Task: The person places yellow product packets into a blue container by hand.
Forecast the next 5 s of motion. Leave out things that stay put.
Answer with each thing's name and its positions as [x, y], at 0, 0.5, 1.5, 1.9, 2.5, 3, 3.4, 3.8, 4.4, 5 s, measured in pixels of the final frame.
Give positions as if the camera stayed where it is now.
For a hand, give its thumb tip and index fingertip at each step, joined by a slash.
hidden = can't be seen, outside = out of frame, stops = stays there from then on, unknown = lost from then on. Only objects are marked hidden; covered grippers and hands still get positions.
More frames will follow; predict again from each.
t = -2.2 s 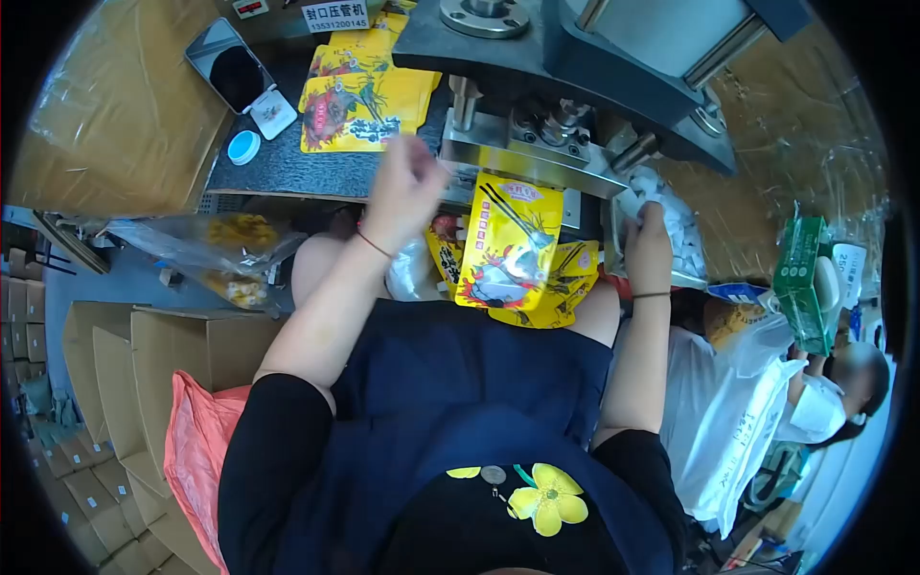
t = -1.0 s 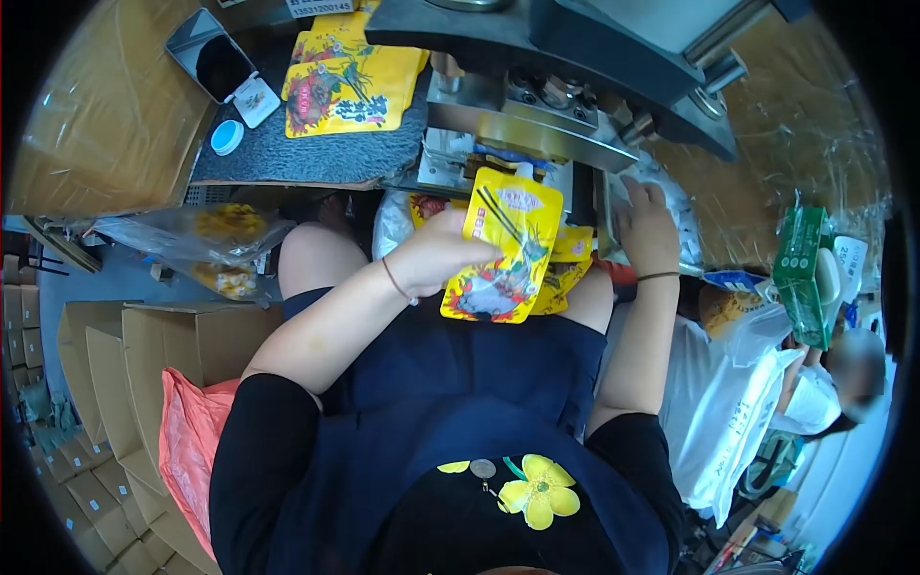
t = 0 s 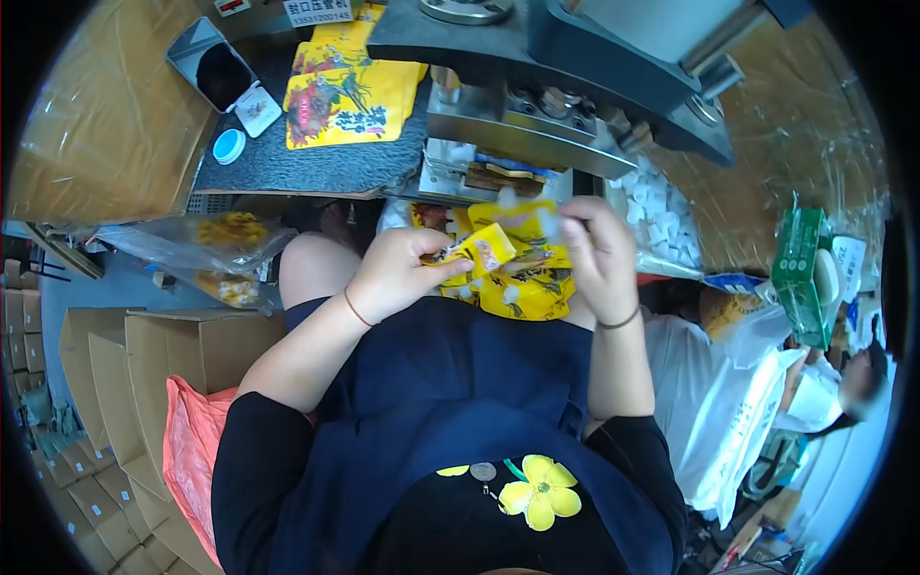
yellow printed pouch: [479, 253] [513, 284] [498, 240] [482, 247] [490, 258] hidden hidden hidden hidden hidden
clear plastic bag of yellow pouches: [517, 285] [517, 285] [517, 285] [517, 285] [491, 269] [514, 276] [511, 290] [534, 294] [571, 305] [557, 298]
blue plastic basin: hidden hidden [560, 263] [548, 274] [544, 279] [563, 271] stops
white plastic spout: [551, 224] [555, 201] [531, 208] [523, 210] hidden hidden hidden hidden hidden hidden
left hand: [465, 266]/[449, 261] [515, 297]/[527, 282] [491, 246]/[506, 232] [479, 261]/[491, 241] [379, 251]/[372, 252] [495, 296]/[479, 295] [371, 270]/[364, 271] [515, 328]/[516, 325] [504, 301]/[502, 258] [493, 275]/[501, 274]
right hand: [565, 224]/[565, 213] [583, 218]/[578, 204] [458, 263]/[459, 229] [493, 317]/[493, 289] [578, 269]/[566, 266] [594, 260]/[594, 262] [584, 300]/[592, 286] [566, 310]/[565, 306] [500, 321]/[507, 297] [506, 304]/[512, 297]

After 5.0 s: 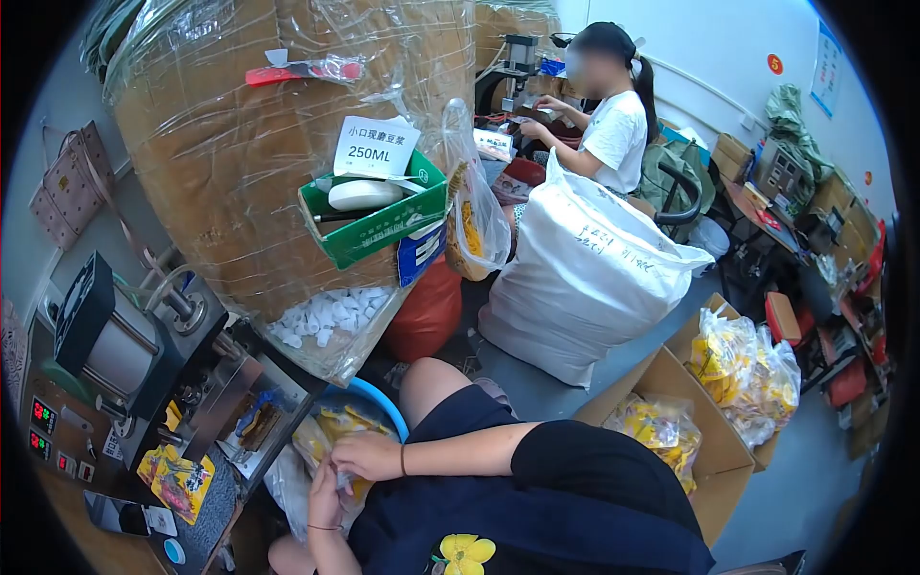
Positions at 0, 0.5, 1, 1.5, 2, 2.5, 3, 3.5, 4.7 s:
left hand: [327, 465]/[338, 456] [341, 479]/[322, 457] [348, 486]/[330, 459] [338, 481]/[338, 469] [332, 477]/[327, 466] [338, 479]/[328, 484] [328, 482]/[334, 485] [339, 466]/[344, 463] [353, 493]/[351, 505]
right hand: [342, 470]/[341, 464] [348, 481]/[346, 464] [356, 483]/[359, 472] [354, 508]/[350, 497] [355, 482]/[361, 475] [327, 473]/[337, 475] [340, 452]/[342, 449] [348, 468]/[347, 461] [368, 491]/[364, 481]

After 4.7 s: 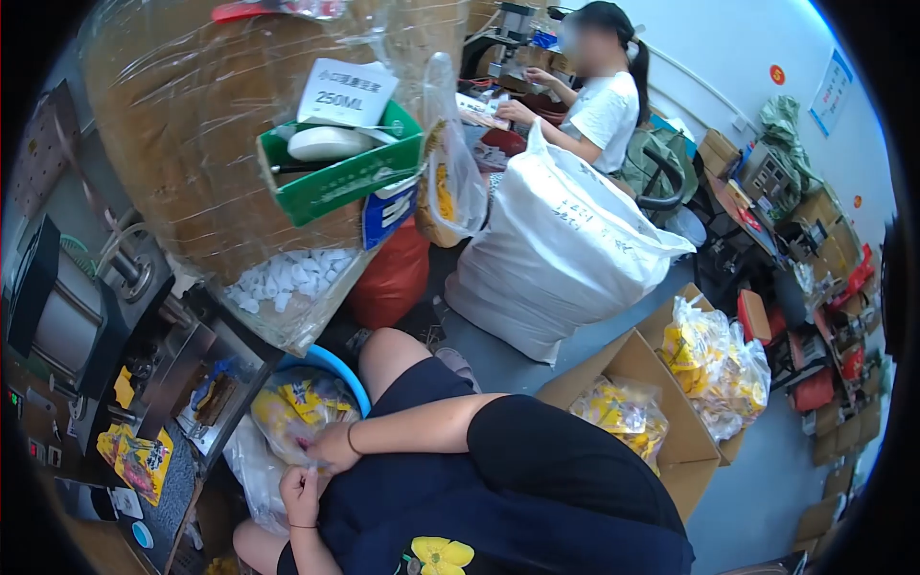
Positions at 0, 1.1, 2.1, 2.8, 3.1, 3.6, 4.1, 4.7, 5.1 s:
clear plastic bag of yellow pouches: [305, 417] [642, 395] hidden hidden hidden hidden hidden hidden hidden
empty clear plastic bag: hidden [333, 442] [279, 454] [277, 459] [283, 459] [290, 460] [314, 434] [315, 419] [313, 426]
left hand: [312, 470]/[310, 483] [361, 468]/[357, 452] [283, 479]/[287, 484] [277, 464]/[282, 465] [266, 463]/[267, 469] [227, 500]/[232, 502] [254, 498]/[250, 487] [226, 439]/[216, 430] [273, 497]/[274, 492]
right hand: [328, 467]/[324, 457] [740, 438]/[739, 411] [291, 494]/[291, 484] [287, 455]/[293, 456] [281, 437]/[284, 437] [301, 379]/[304, 379] [372, 336]/[360, 333] [347, 346]/[348, 338] [377, 371]/[375, 366]

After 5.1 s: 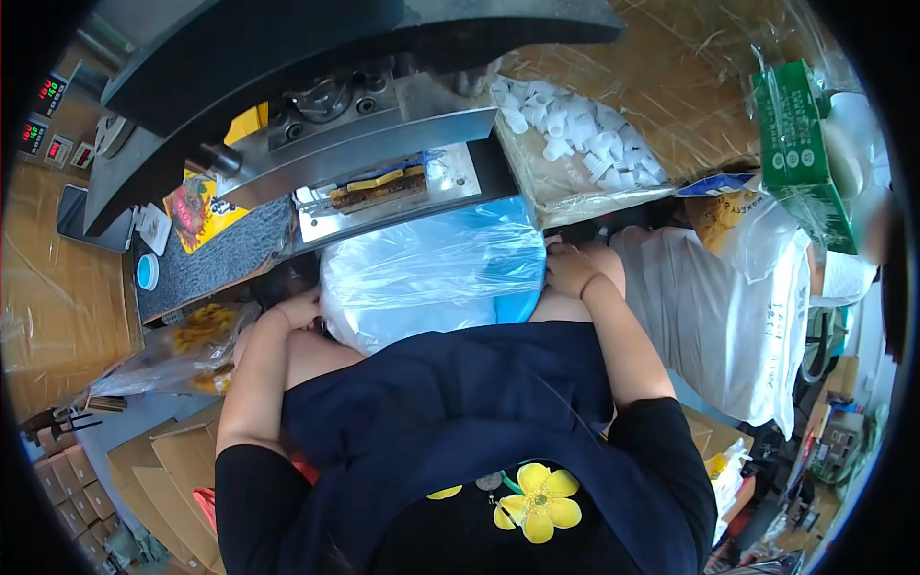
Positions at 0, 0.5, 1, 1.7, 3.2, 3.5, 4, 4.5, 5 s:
yellow printed pouch: [206, 213] [206, 213] [206, 213] [206, 213] [211, 211] [272, 255] [423, 319] [391, 253] [396, 258]
yellow printed pouch: hidden hidden hidden hidden hidden [208, 206] [208, 206] [208, 206] [240, 249]
left hand: [334, 307]/[336, 297] [356, 329]/[353, 322] [373, 366]/[374, 361] [401, 344]/[405, 331] [258, 235]/[223, 201] [270, 288]/[263, 272] [399, 327]/[428, 320] [375, 267]/[390, 244] [260, 263]/[252, 229]
right hand: [545, 273]/[544, 264] [520, 309]/[526, 309] [506, 353]/[513, 334] [512, 318]/[513, 299] [553, 160]/[540, 147] [556, 171]/[552, 145] [425, 250]/[406, 243] [537, 156]/[530, 138] [579, 159]/[578, 149]

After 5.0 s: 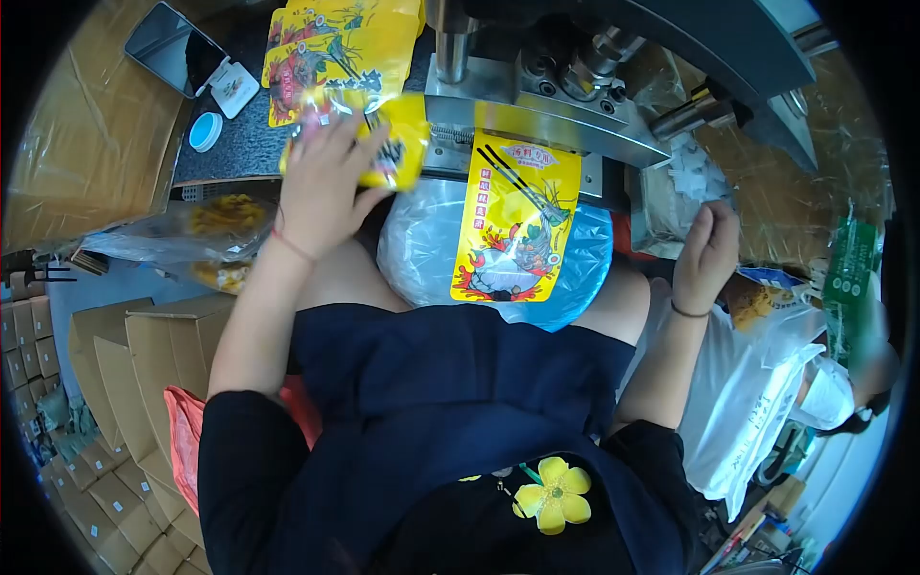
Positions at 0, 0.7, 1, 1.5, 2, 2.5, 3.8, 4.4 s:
yellow printed pouch: [359, 141] [545, 291] [552, 306] [519, 221] [513, 244] [513, 244] hidden hidden
yellow printed pouch: [333, 72] [333, 72] [333, 72] [333, 72] [393, 171] [543, 299] [514, 205] [514, 205]
yellow printed pouch: hidden hidden hidden hidden [342, 63] [342, 63] [324, 101] [493, 218]
white plastic spout: hidden hidden hidden hidden hidden [592, 242] [535, 142] hidden
left hand: [366, 167]/[374, 127] [526, 293]/[525, 294] [544, 320]/[558, 307] [491, 185]/[484, 165] [378, 193]/[381, 169] [532, 306]/[540, 304] [370, 57]/[344, 17] [467, 231]/[467, 218]
right hand: [703, 212]/[703, 203] [596, 223]/[593, 207] [607, 235]/[593, 215] [661, 192]/[672, 175] [692, 201]/[697, 185] [594, 256]/[584, 234] [667, 198]/[679, 172] [585, 223]/[584, 203]

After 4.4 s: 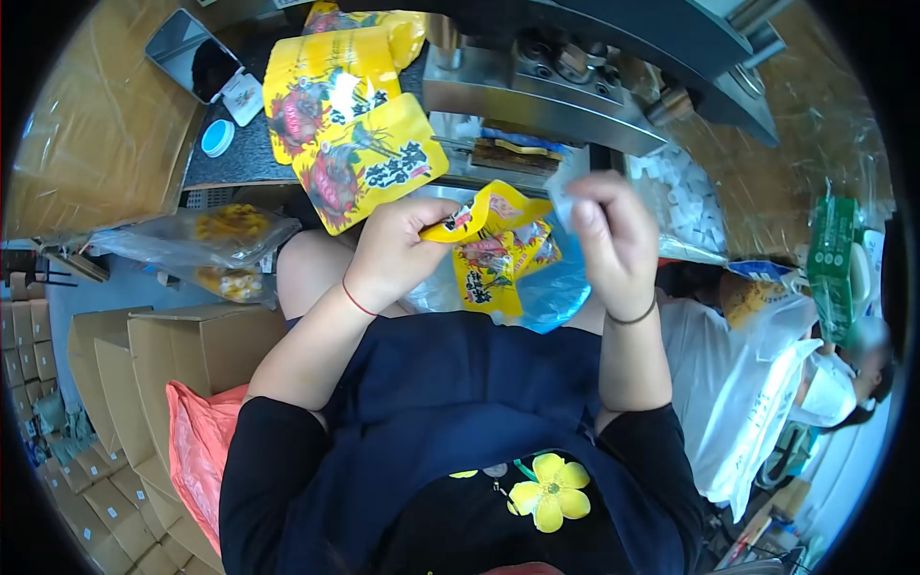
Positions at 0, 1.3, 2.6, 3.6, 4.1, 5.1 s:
yellow printed pouch: [486, 216] [511, 219] [501, 239] hidden hidden hidden
yellow printed pouch: [369, 164] [369, 164] [518, 280] [509, 212] stops
yellow printed pouch: [328, 103] [328, 103] [328, 103] [328, 103] [429, 185] [556, 271]
white plastic spout: hidden hidden hidden hidden [573, 225] [611, 210]
left hand: [462, 228]/[462, 217] [493, 189]/[502, 200] [485, 297]/[479, 298] [477, 195]/[474, 165] [408, 203]/[406, 195] [538, 276]/[542, 279]
right hand: [567, 212]/[566, 194] [646, 190]/[651, 167] [594, 250]/[583, 241] [651, 190]/[659, 170] [584, 224]/[584, 199] [615, 201]/[615, 197]

